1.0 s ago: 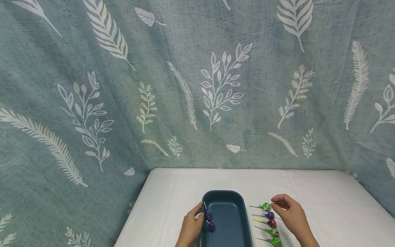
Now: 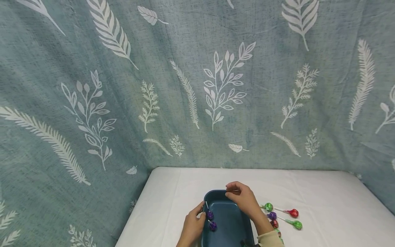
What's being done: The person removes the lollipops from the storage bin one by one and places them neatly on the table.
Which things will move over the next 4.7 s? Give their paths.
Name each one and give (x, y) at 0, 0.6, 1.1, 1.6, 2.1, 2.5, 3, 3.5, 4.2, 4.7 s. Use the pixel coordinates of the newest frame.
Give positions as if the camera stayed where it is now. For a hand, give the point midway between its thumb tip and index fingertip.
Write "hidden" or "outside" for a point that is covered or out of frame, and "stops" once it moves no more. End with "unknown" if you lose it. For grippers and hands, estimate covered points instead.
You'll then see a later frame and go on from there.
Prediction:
purple lollipop: (210, 214) (210, 214) (210, 214) (209, 214) (211, 210) (216, 204) (223, 200) (233, 197) (252, 200) (266, 203)
right hand: (230, 188) (220, 197) (215, 207) (215, 212) (217, 208) (223, 203) (229, 198) (238, 195) (256, 196) (270, 199)

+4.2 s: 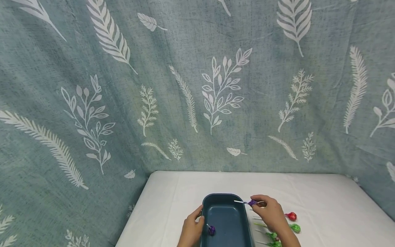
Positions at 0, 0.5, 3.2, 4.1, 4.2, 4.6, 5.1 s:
purple lollipop: (251, 203) (265, 206) (295, 237) (299, 238) stops
right hand: (254, 199) (268, 202) (300, 230) (264, 195) (260, 194) (249, 193) (234, 192)

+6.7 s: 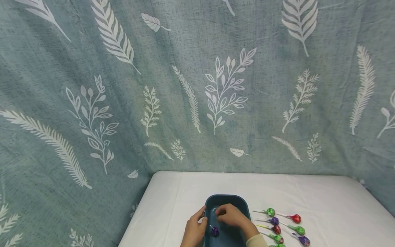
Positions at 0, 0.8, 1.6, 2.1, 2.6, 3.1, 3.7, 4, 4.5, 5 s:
purple lollipop: (214, 231) (212, 228) (220, 215) (226, 211) (230, 208) (233, 208) (244, 210) (249, 212) (261, 215) (275, 221)
right hand: (221, 214) (219, 226) (226, 212) (230, 207) (233, 206) (237, 205) (247, 207) (251, 208) (262, 211) (275, 216)

